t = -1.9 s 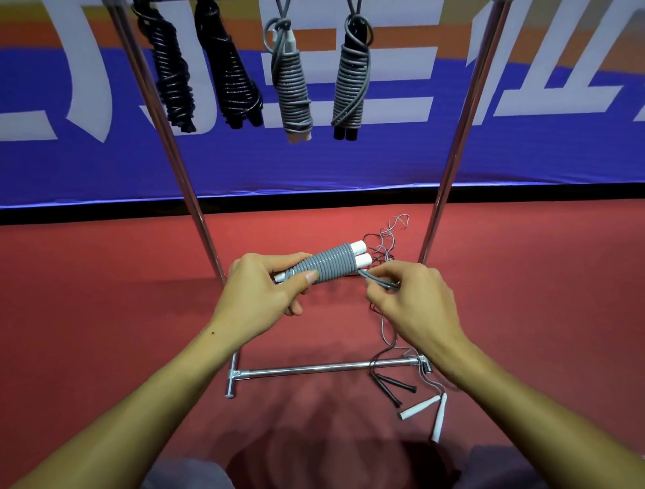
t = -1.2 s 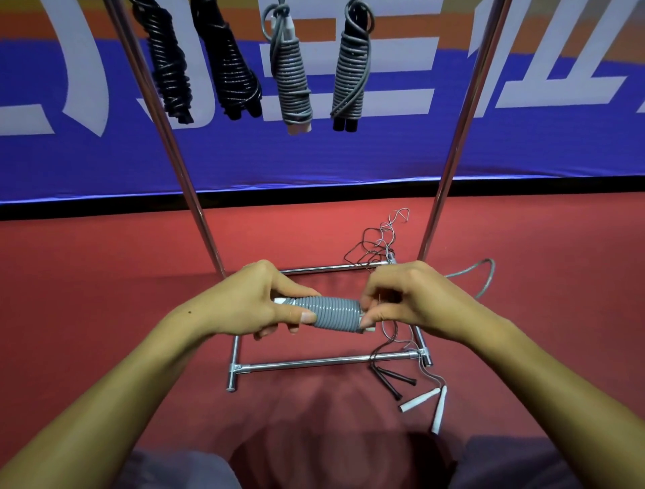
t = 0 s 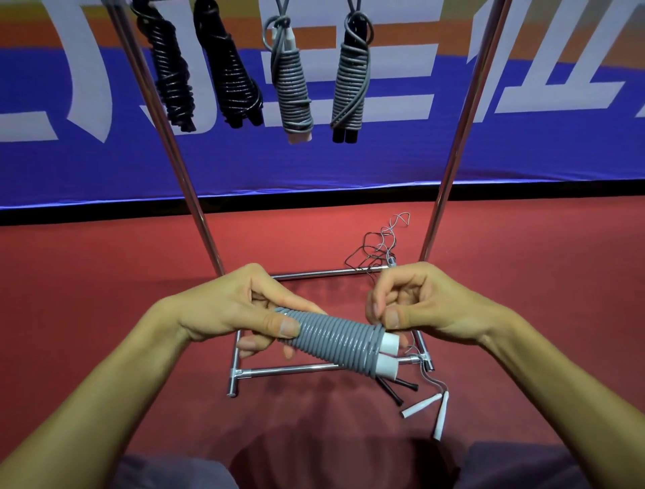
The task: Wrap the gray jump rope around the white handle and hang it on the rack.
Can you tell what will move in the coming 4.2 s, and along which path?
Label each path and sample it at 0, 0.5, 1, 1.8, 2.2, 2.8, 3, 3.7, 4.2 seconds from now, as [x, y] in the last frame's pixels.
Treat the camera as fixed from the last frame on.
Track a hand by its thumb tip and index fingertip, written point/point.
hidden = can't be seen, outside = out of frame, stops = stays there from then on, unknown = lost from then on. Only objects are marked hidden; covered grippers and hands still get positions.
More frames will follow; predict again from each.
gray jump rope with white handles: [338, 342] [331, 266] [338, 261] [322, 252] [330, 269] [331, 307] [327, 320] [325, 340] [328, 304]
left hand: [297, 331]/[325, 316] [301, 274]/[315, 266] [317, 271]/[326, 257] [305, 262]/[310, 241] [315, 277]/[318, 265] [317, 307]/[321, 301] [314, 319]/[319, 317] [308, 336]/[325, 325] [302, 303]/[320, 291]
right hand: [380, 319]/[377, 310] [364, 271]/[352, 257] [372, 259]/[363, 258] [384, 271]/[385, 276] [373, 287]/[378, 301] [373, 306]/[379, 303] [379, 315]/[362, 318] [374, 321]/[368, 315] [380, 283]/[353, 276]

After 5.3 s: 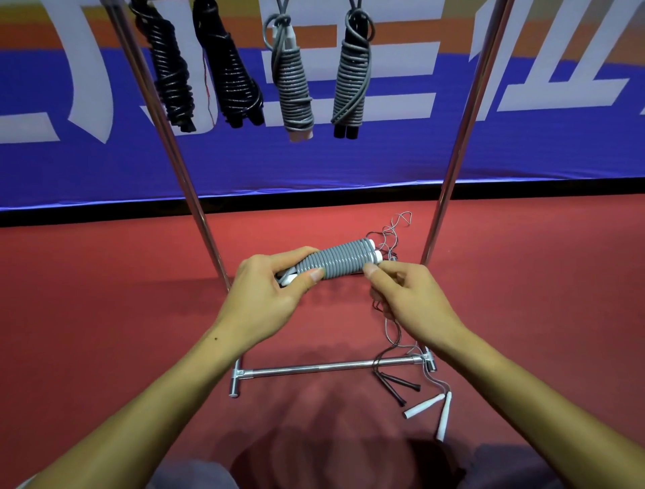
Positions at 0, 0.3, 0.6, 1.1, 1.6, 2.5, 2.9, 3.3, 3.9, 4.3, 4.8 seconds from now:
gray jump rope with white handles: [335, 260] [333, 264] [330, 275] [326, 276] [335, 290] [329, 290] [330, 295] [331, 319] [341, 322] [354, 320] [345, 298]
left hand: [317, 270]/[321, 252] [320, 271]/[326, 260] [319, 278]/[326, 267] [303, 273]/[312, 276] [320, 284]/[317, 306] [324, 284]/[324, 295] [329, 289]/[330, 307] [339, 302]/[336, 321] [336, 279]/[317, 301] [345, 304]/[325, 296] [332, 267]/[325, 287]
right hand: [368, 265]/[385, 297] [379, 278]/[378, 296] [364, 288]/[373, 282] [349, 297]/[347, 291] [337, 325]/[337, 314] [346, 301]/[340, 286] [335, 307]/[340, 302] [332, 318]/[355, 309] [328, 305]/[356, 306] [342, 290]/[361, 298] [323, 318]/[344, 279]

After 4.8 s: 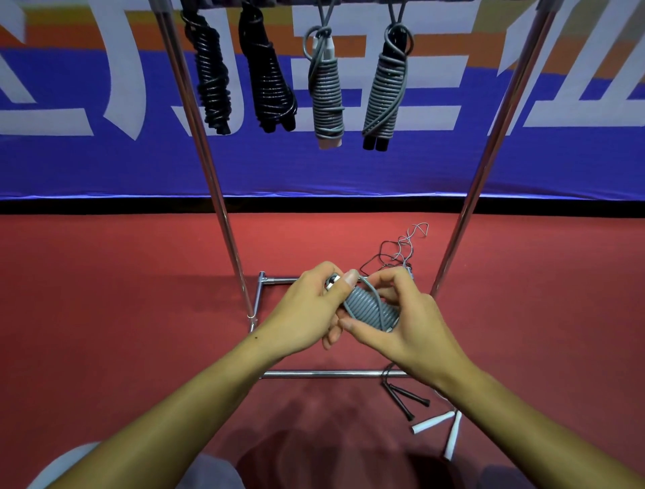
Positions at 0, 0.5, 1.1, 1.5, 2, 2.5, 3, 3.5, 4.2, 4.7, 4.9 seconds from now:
gray jump rope with white handles: [367, 305] [363, 298] [365, 286] [372, 288] [368, 291] [391, 294] [380, 296] [369, 309] [379, 301] [373, 310] [375, 303]
left hand: [356, 274]/[346, 293] [361, 273]/[351, 294] [339, 273]/[342, 267] [347, 275]/[353, 265] [342, 269]/[344, 268] [361, 282]/[361, 275] [350, 281]/[349, 276] [336, 294]/[335, 299] [330, 279]/[326, 282] [345, 294]/[329, 290] [342, 275]/[326, 278]
right hand: [344, 325]/[367, 287] [357, 308]/[364, 290] [373, 284]/[364, 269] [377, 280]/[367, 263] [375, 283]/[365, 261] [374, 283]/[380, 251] [366, 290]/[366, 273] [354, 306]/[356, 294] [355, 298]/[382, 292] [353, 307]/[355, 291] [354, 300]/[356, 281]

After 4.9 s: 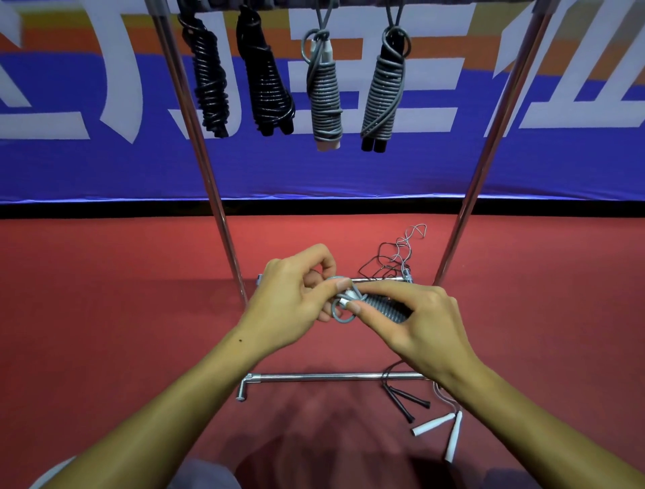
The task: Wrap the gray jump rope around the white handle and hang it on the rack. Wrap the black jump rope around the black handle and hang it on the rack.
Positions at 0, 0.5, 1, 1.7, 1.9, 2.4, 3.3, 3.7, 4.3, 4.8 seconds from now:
gray jump rope with white handles: [375, 307] [377, 306] [372, 293] [388, 299] [402, 281] [466, 173] [434, 96] [439, 88] stops
left hand: [341, 278]/[325, 282] [347, 269]/[329, 276] [349, 250]/[332, 261] [381, 252]/[370, 254] [388, 231]/[384, 231] [479, 64]/[476, 75] outside [510, 118]/[453, 198] [413, 345]/[403, 361] [383, 391]/[385, 397]
right hand: [354, 303]/[356, 284] [357, 304]/[366, 288] [356, 282]/[368, 277] [394, 260]/[389, 262] [417, 235]/[411, 237] [526, 69]/[515, 79] [495, 11]/[488, 12] [517, 159]/[510, 163] [438, 354]/[439, 367] [398, 391]/[402, 389]

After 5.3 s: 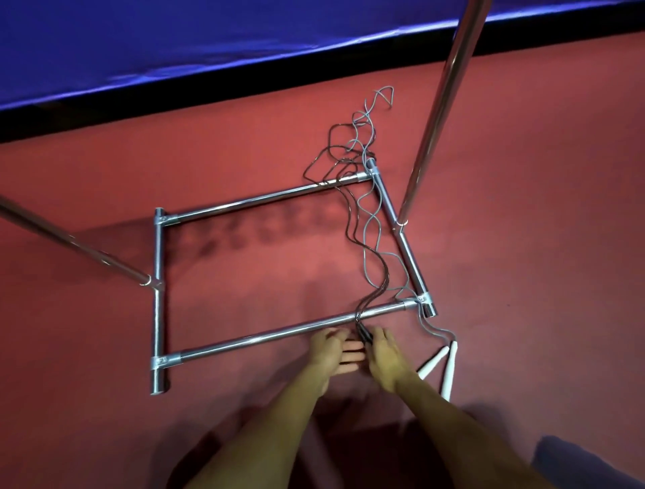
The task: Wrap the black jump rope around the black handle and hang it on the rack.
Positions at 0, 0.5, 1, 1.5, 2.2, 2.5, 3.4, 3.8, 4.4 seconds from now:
left hand: [347, 332]/[352, 334] [210, 191]/[275, 264] unknown
right hand: [373, 350]/[369, 341] [254, 310]/[280, 306] unknown

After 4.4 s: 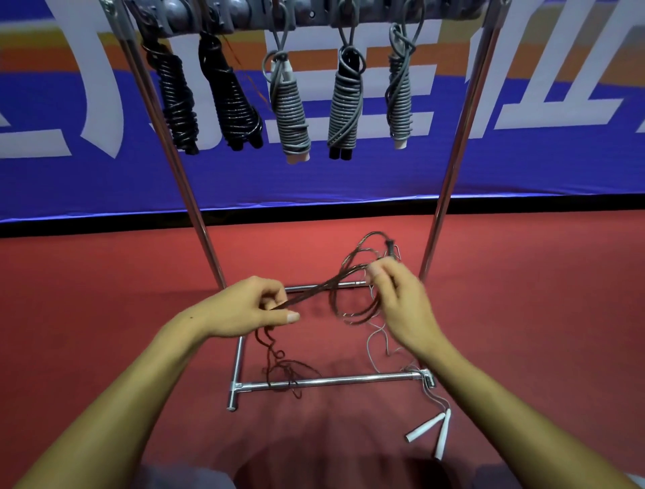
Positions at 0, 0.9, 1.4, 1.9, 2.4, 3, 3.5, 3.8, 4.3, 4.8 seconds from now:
black jump rope with black handles: [365, 274] [343, 286] [395, 275] [356, 301] [374, 288] [331, 316] [384, 288] [356, 300] [376, 296] [372, 298]
left hand: [300, 317]/[274, 316] [333, 296]/[315, 314] [268, 312]/[251, 324] [316, 312]/[299, 324] [282, 324]/[256, 334] [336, 312]/[309, 327] [288, 310]/[274, 322] [321, 320]/[311, 330] [289, 301]/[273, 323] [290, 312]/[271, 323]
right hand: [375, 269]/[371, 285] [322, 319]/[328, 299] [391, 275]/[395, 287] [327, 349]/[333, 299] [384, 279]/[383, 295] [320, 330]/[316, 323] [386, 288]/[395, 303] [329, 334]/[333, 311] [378, 297]/[383, 304] [364, 301]/[363, 280]

